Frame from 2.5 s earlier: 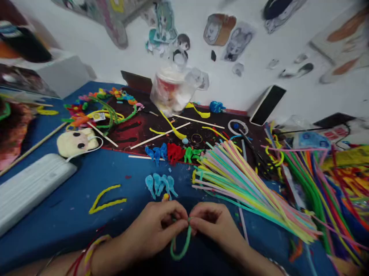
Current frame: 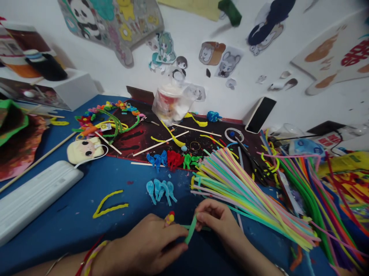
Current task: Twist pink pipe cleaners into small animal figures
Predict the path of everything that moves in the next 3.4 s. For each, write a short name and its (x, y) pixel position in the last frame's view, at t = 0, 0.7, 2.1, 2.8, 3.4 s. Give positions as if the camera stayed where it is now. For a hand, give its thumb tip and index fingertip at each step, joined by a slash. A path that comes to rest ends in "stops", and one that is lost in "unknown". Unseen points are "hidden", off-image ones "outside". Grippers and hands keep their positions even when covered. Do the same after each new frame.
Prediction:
folded mint green pipe cleaner: (191, 229) (190, 228) (167, 178) (176, 205) (183, 229)
left hand: (181, 246)/(186, 241) (184, 238)/(187, 239) (160, 174)/(158, 181) (177, 207)/(174, 193) (174, 237)/(172, 249)
right hand: (196, 214)/(197, 214) (197, 213)/(197, 212) (203, 210)/(203, 214) (194, 225)/(188, 222) (195, 253)/(181, 239)

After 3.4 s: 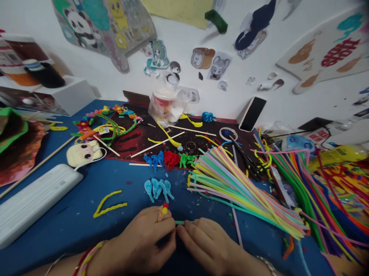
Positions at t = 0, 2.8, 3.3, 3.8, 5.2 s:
right hand: (190, 243)/(178, 231) (221, 160)/(221, 163) (228, 171)/(225, 170) (238, 176)/(229, 173) (185, 209)/(179, 201)

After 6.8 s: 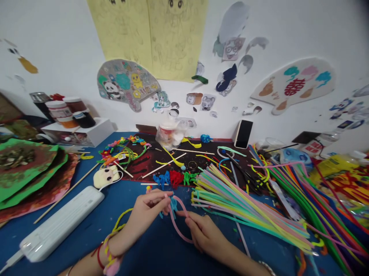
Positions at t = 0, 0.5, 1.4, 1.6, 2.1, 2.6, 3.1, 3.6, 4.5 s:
pink pipe cleaner: (184, 236) (183, 237) (178, 223) (178, 211) (176, 204) (175, 199) (177, 200) (178, 199) (190, 195)
left hand: (170, 199)/(175, 195) (172, 204)/(177, 200) (166, 191)/(168, 194) (163, 189)/(166, 191) (158, 185)/(160, 185) (158, 185)/(160, 187) (158, 185)/(162, 186) (158, 190)/(160, 187) (167, 206)/(168, 199)
right hand: (187, 220)/(177, 214) (184, 221)/(174, 217) (184, 226)/(179, 211) (186, 230)/(182, 221) (193, 222)/(189, 219) (199, 215)/(193, 216) (201, 220)/(195, 215) (206, 218)/(196, 211) (218, 199)/(217, 200)

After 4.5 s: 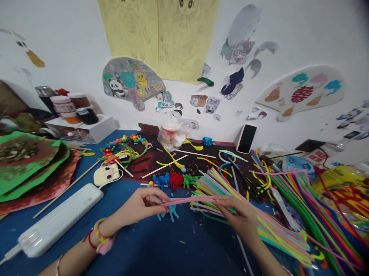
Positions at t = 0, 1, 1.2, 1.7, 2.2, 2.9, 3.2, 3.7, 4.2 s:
pink pipe cleaner: (190, 200) (192, 212) (192, 218) (191, 215) (187, 240) (181, 226) (182, 228) (178, 206) (169, 198)
black scissors: (243, 178) (243, 178) (243, 178) (243, 178) (243, 178) (243, 178) (247, 182) (257, 170) (196, 221)
left hand: (167, 210)/(168, 203) (165, 211)/(165, 205) (168, 223)/(174, 209) (165, 226)/(170, 217) unknown
right hand: (218, 206)/(218, 207) (226, 216)/(222, 215) (224, 216)/(221, 211) (221, 214)/(221, 213) (220, 226)/(220, 227) (244, 189)/(240, 183) (255, 192)/(255, 189) (252, 183)/(254, 177) outside/(193, 255)

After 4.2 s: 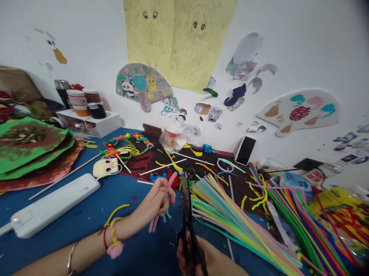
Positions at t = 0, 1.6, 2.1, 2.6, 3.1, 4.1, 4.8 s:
pink pipe cleaner: (164, 193) (173, 197) (175, 199) (169, 207) (183, 224) (183, 234) (194, 202)
black scissors: (188, 219) (191, 218) (212, 205) (248, 185) (239, 184) stops
left hand: (169, 187)/(166, 189) (172, 198)/(177, 204) (174, 198)/(173, 209) (179, 203)/(182, 207) (186, 225)/(190, 236) (181, 232)/(187, 246) (183, 241)/(190, 236)
right hand: outside/(181, 253) (211, 239)/(189, 254) (217, 221)/(208, 232) (246, 191)/(252, 181) (200, 221)/(195, 219) (202, 232)/(192, 232) (224, 205)/(221, 212)

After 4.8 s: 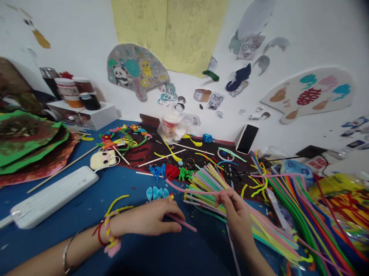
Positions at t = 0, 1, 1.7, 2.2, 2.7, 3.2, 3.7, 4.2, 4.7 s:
pink pipe cleaner: (193, 192) (196, 190) (184, 229) (183, 238) (186, 241) (192, 215) (190, 214) (190, 210) (194, 214)
left hand: (181, 230)/(189, 224) (170, 182)/(172, 174) (185, 201)/(183, 202) (188, 214)/(187, 215) (189, 221)/(184, 218) (186, 228)/(185, 226) (182, 224)/(180, 226) (178, 221)/(181, 224) (192, 224)/(190, 221)
right hand: (224, 194)/(220, 201) (222, 194)/(219, 198) (198, 209)/(196, 212) (189, 213)/(188, 217) (187, 215)/(187, 220) (202, 201)/(199, 205) (201, 202)/(198, 205) (201, 201)/(198, 203) (205, 199)/(201, 202)

